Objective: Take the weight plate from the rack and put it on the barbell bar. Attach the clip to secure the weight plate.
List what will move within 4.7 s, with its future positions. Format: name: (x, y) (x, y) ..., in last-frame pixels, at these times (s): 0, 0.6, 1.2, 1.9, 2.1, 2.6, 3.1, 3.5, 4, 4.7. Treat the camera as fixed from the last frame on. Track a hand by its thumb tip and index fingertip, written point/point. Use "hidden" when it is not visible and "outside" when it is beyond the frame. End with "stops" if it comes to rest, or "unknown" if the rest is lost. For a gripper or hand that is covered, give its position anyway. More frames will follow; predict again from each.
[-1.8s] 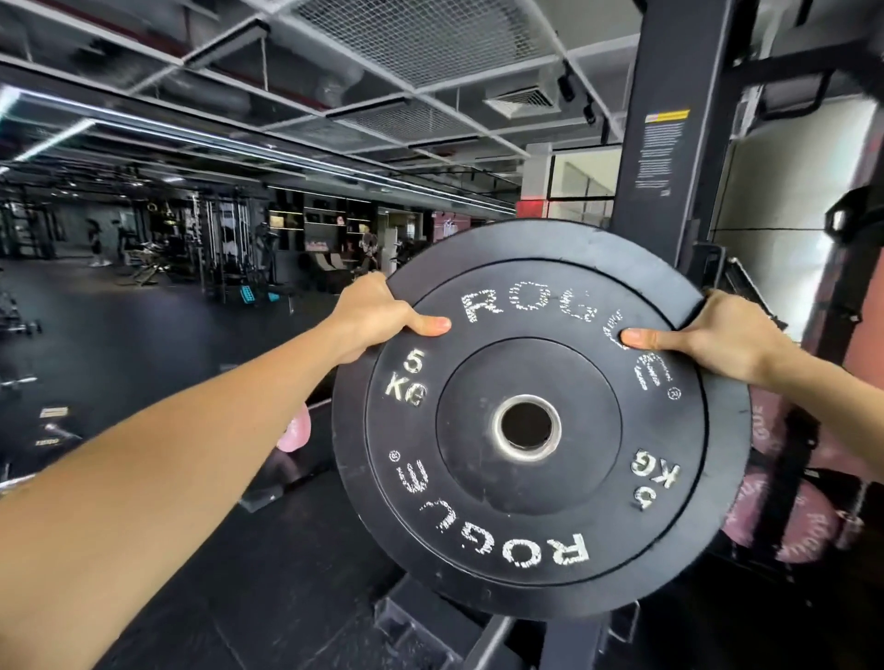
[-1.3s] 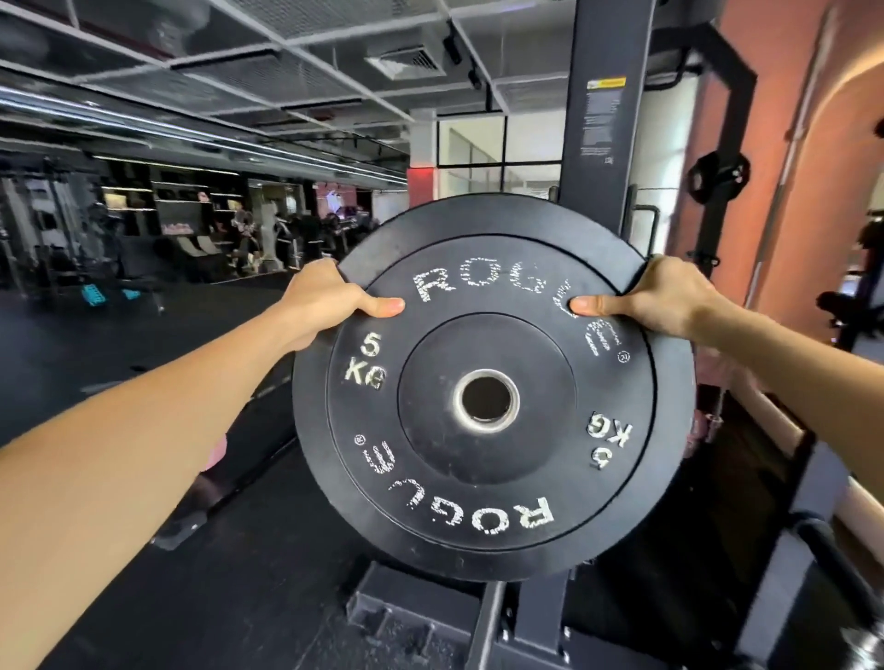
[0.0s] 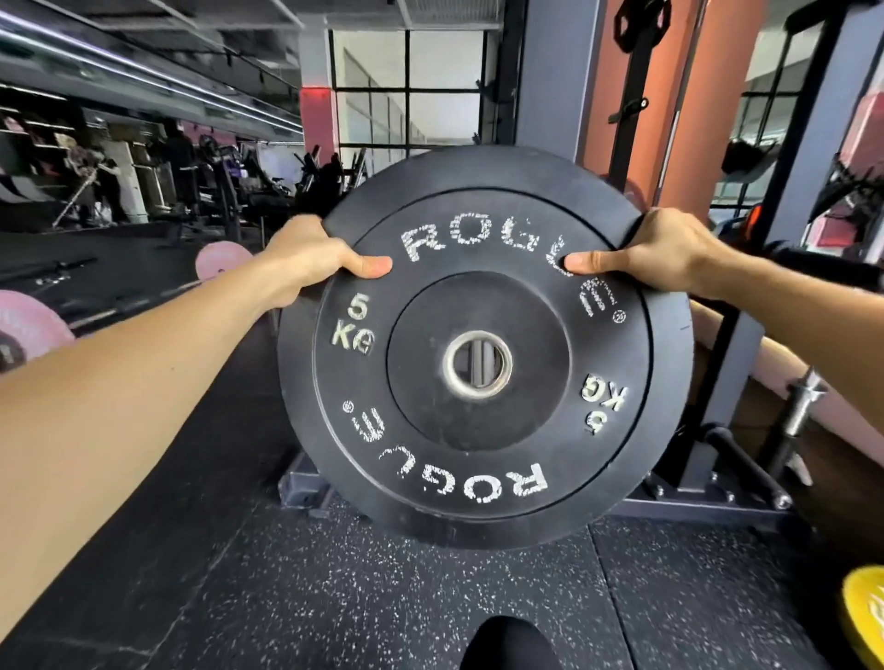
black 5 kg Rogue weight plate: (479, 359) (490, 434) (481, 419) (480, 388) (480, 375) (482, 340) (482, 323) stops
left hand: (395, 272)/(372, 255) (423, 370)/(399, 344) (416, 354)/(387, 325) (437, 333)/(395, 306) (440, 318)/(403, 295) (441, 292)/(415, 278) (448, 282)/(425, 269) (444, 277)/(423, 265) (421, 274)/(404, 255) (291, 307)/(280, 284)
right hand: (569, 268)/(617, 281) (565, 369)/(606, 368) (553, 359)/(584, 331) (555, 350)/(597, 320) (547, 333)/(586, 311) (529, 299)/(560, 278) (523, 287)/(552, 269) (523, 284)/(553, 269) (520, 284)/(548, 252) (383, 311)/(401, 278)

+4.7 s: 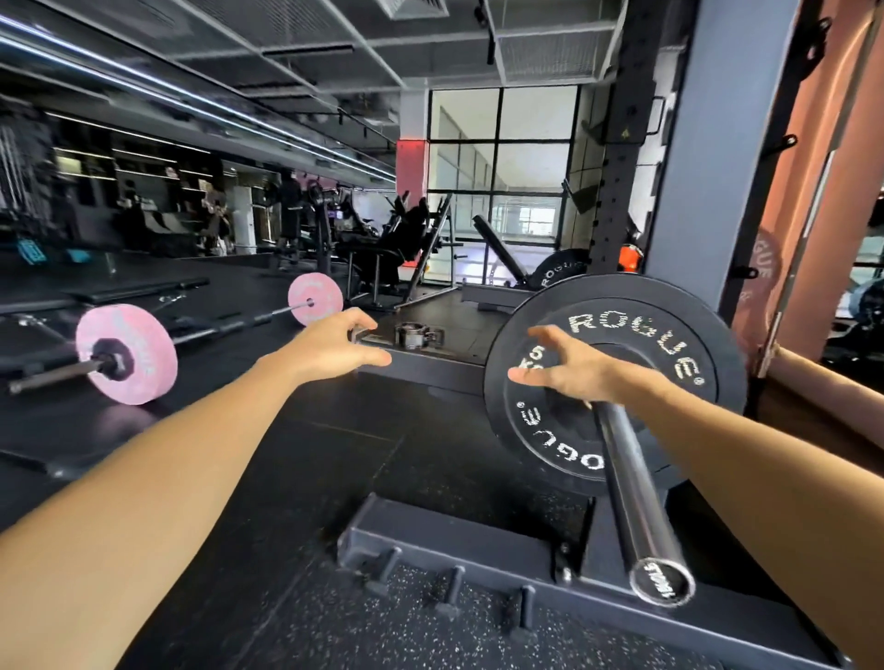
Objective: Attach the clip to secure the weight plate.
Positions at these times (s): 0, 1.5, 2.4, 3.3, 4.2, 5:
black barbell collar clip: (413, 336) (414, 340) (488, 339) (714, 518) (663, 584) (625, 439)
left hand: (388, 355)/(377, 325) (402, 344)/(401, 339) (469, 339)/(471, 333) (690, 458)/(683, 518) (636, 512)/(608, 517) (600, 417)/(609, 444)
right hand: (505, 372)/(524, 329) (433, 338)/(428, 336) (518, 335)/(518, 329) (778, 473)/(784, 499) (715, 557)/(718, 571) (655, 431)/(659, 446)

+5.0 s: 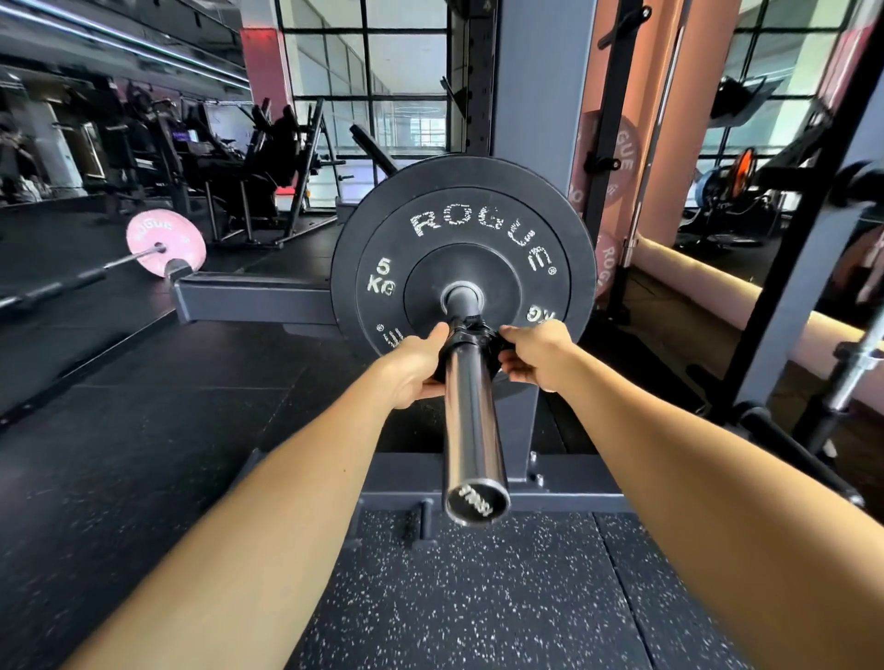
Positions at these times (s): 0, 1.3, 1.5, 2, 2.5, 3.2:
black barbell collar clip: (470, 344) (465, 298) stops
left hand: (443, 324)/(456, 352) (446, 287)/(454, 306) (447, 286)/(455, 306) (446, 263)/(461, 309) (463, 270)/(465, 300) (460, 272)/(457, 304)
right hand: (501, 330)/(504, 345) (487, 256)/(484, 277) (474, 257)/(480, 278) (497, 277)/(495, 294) (485, 315)/(486, 318) (487, 309)/(486, 316)

